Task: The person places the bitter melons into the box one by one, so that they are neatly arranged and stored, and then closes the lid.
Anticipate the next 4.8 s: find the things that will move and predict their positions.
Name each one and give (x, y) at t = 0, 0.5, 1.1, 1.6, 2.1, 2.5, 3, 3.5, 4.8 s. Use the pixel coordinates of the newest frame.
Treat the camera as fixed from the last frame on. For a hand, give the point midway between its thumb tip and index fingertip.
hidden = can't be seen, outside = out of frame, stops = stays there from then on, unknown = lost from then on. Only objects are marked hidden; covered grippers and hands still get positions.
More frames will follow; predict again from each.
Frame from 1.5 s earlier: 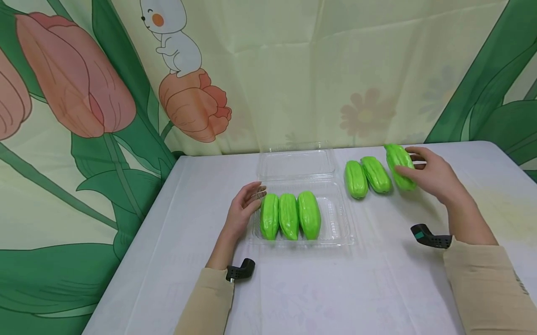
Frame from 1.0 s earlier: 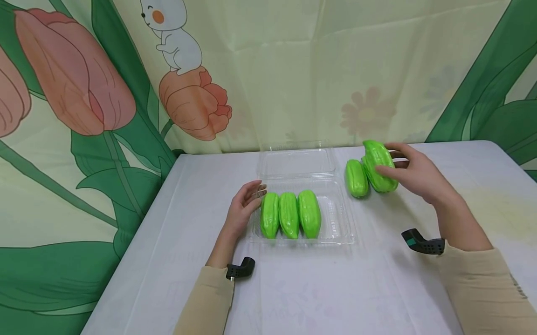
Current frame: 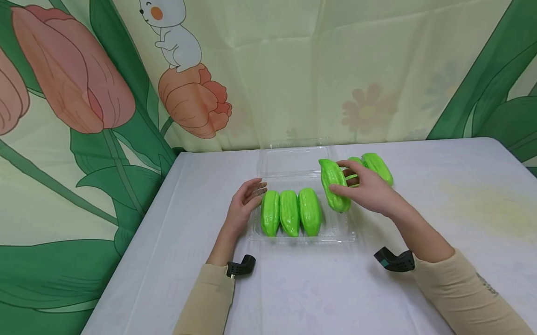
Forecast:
green bitter melon with pointed tip: (335, 185) (321, 198) (323, 201) (331, 205) (331, 208) stops
right hand: (337, 176) (322, 188) (324, 188) (332, 187) (324, 190) (322, 194) (337, 176) (363, 159) (385, 157)

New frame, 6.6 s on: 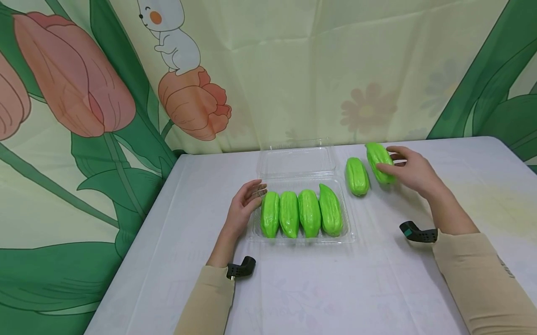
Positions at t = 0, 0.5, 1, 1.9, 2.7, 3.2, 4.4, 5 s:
green bitter melon: (380, 163) (377, 156) (367, 155) (332, 175) (304, 189) (288, 195) (275, 204) (274, 204)
right hand: (386, 155) (382, 148) (372, 146) (337, 168) (307, 182) (290, 187) (279, 194) (280, 199)

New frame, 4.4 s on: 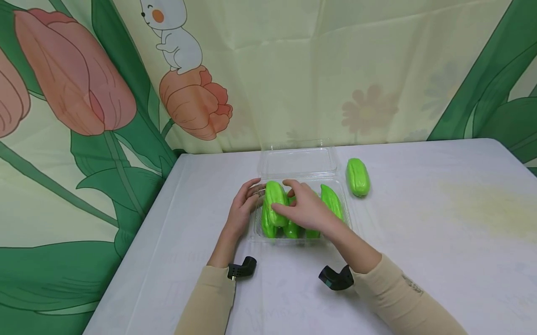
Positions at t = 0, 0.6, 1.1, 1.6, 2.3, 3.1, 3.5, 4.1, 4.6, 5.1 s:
green bitter melon: (358, 177) (358, 177) (358, 177) (358, 177) (358, 177) (358, 177) (358, 177) (359, 176) (361, 174) (360, 165)
right hand: (280, 194) (282, 200) (290, 192) (310, 176) (348, 153) (365, 154) (364, 161) (362, 168) (365, 165) (365, 155)

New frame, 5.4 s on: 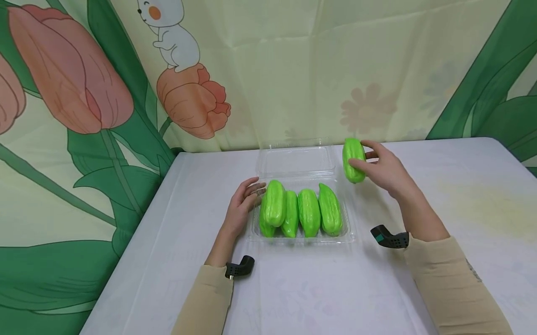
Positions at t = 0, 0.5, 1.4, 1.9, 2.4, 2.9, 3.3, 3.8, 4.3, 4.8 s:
green bitter melon: (354, 160) (330, 168) (306, 190) (299, 196) (297, 201) stops
right hand: (358, 149) (334, 158) (309, 181) (302, 187) (301, 191) (306, 191) (305, 194) (310, 187) (317, 175) (330, 158)

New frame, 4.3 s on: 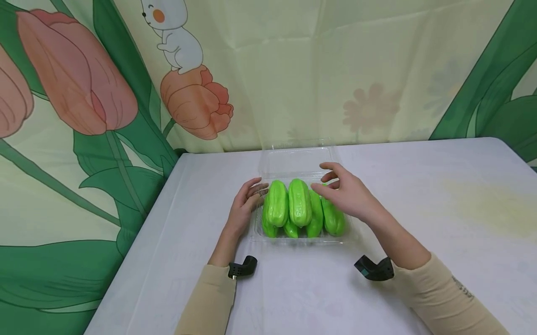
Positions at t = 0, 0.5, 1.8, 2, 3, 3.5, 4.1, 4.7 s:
clear plastic box lid: (300, 158) (300, 158) (300, 158) (300, 158) (298, 141) (298, 158) (300, 183) (301, 199)
right hand: (320, 175) (333, 159) (347, 165) (342, 169) (342, 167) (343, 173) (350, 175) (349, 182)

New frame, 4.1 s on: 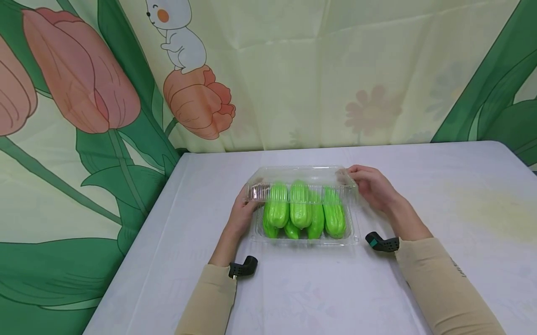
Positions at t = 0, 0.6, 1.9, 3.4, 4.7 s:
clear plastic box lid: (302, 184) (303, 201) (306, 207) (304, 207) (309, 202)
left hand: (263, 185) (258, 183) (261, 185) (254, 194) (261, 229)
right hand: (352, 177) (351, 184) (350, 181) (355, 223) (361, 219)

